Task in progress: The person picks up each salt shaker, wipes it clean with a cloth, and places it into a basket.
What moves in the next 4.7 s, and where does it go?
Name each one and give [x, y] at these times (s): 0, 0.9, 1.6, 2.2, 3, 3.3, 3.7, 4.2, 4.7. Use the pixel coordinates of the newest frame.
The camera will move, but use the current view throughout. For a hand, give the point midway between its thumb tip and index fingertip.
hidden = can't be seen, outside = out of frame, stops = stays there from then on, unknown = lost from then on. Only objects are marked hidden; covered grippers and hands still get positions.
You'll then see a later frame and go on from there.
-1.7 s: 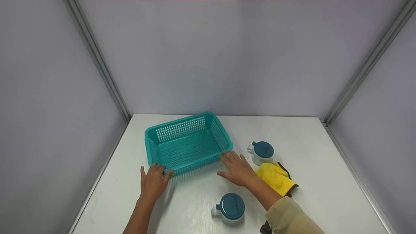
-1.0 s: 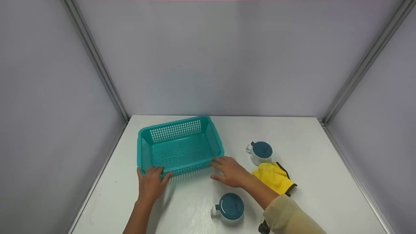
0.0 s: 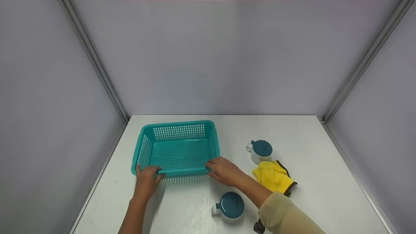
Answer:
yellow cloth: [275, 177] [275, 177] [275, 177] [275, 177] [275, 177] [275, 177] [275, 177] [275, 177] [273, 167]
left hand: [161, 172] [160, 171] [159, 170] [160, 170] [166, 169] [176, 168] [192, 168] [213, 175] [226, 187]
right hand: [205, 169] [207, 167] [206, 167] [208, 167] [208, 165] [216, 160] [236, 152] [258, 155] [265, 160]

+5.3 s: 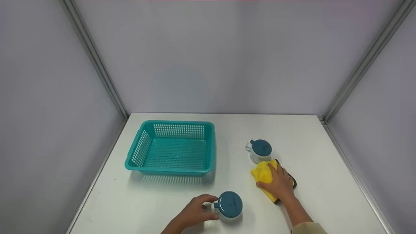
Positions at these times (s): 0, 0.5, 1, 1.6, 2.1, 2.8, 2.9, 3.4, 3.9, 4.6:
salt shaker with blue lid: [229, 207] [230, 207] [231, 205] [233, 197] [234, 189] [234, 185] stops
left hand: [218, 207] [218, 207] [218, 206] [219, 198] [221, 192] [222, 188] stops
right hand: [263, 173] [262, 174] [262, 174] [262, 173] [264, 173] [268, 176] [269, 176] [271, 181] [262, 180] [271, 179]

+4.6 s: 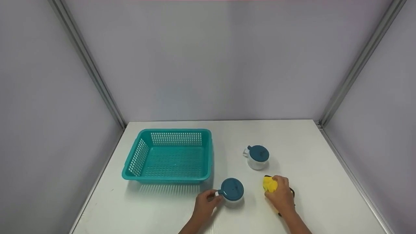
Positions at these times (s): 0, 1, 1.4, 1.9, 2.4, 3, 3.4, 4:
salt shaker with blue lid: [232, 192] [233, 192] [232, 192] [232, 192] [235, 190] [235, 188] [234, 184] [230, 177]
yellow cloth: [271, 187] [270, 186] [269, 186] [266, 189] [264, 194] [258, 191] [255, 189] [248, 194]
left hand: [220, 195] [221, 195] [222, 194] [221, 194] [223, 191] [223, 189] [223, 186] [220, 181]
right hand: [269, 185] [270, 184] [269, 185] [266, 189] [263, 187] [258, 183] [255, 181] [244, 186]

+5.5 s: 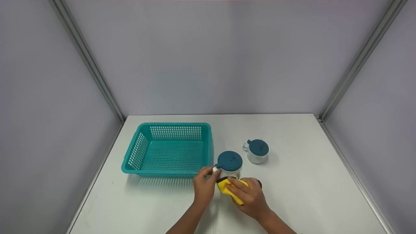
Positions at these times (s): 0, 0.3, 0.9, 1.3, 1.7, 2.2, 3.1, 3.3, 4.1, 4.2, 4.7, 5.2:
yellow cloth: [234, 189] [235, 190] [240, 185] [236, 185] [234, 185] [236, 186] [247, 176] [248, 175] [249, 178] [250, 178] [247, 179] [247, 179]
right hand: [227, 189] [228, 191] [233, 185] [228, 186] [225, 186] [230, 186] [243, 173] [243, 172] [245, 169] [245, 169] [246, 170] [250, 165]

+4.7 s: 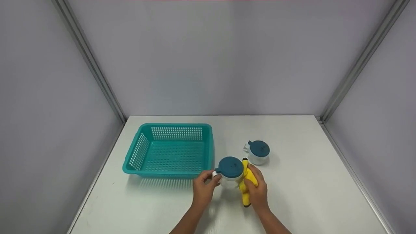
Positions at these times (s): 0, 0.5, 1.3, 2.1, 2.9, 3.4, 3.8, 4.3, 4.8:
right hand: [247, 171] [251, 166] stops

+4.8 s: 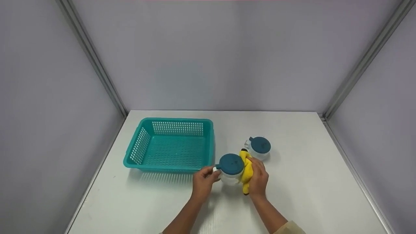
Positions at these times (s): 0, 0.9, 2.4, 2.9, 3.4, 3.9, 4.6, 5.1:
yellow cloth: [247, 170] [247, 170] [243, 168] [243, 168] [243, 168] [241, 166] [242, 164] [239, 161]
left hand: [219, 169] [218, 169] [212, 162] [212, 163] [215, 162] [216, 163] stops
right hand: [251, 160] [247, 157] [246, 160] [246, 160] [244, 158] [243, 162] [244, 165] [241, 162]

